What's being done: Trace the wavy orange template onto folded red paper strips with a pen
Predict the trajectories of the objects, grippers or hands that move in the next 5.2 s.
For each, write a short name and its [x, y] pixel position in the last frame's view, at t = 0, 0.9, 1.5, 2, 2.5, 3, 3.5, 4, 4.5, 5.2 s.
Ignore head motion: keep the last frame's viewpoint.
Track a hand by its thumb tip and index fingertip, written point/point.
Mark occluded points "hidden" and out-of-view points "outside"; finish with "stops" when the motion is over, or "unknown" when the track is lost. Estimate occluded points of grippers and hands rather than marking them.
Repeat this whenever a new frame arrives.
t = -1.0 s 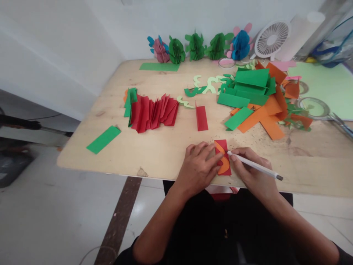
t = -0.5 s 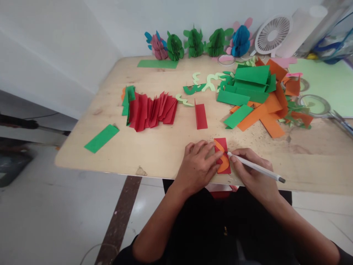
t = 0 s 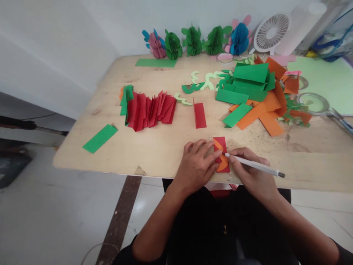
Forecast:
white pen: [255, 165] [261, 170] [245, 189] [244, 189] [245, 189] [261, 162] [260, 164] [264, 171] [266, 178] [270, 176]
right hand: [231, 157]/[229, 157] [235, 160]/[234, 160] [230, 172]/[222, 163] [230, 173]/[222, 164] [231, 172]/[223, 163] [235, 156]/[232, 155] [234, 157]/[233, 157] [237, 161]/[235, 162] [238, 166]/[237, 166] [241, 165]/[239, 166]

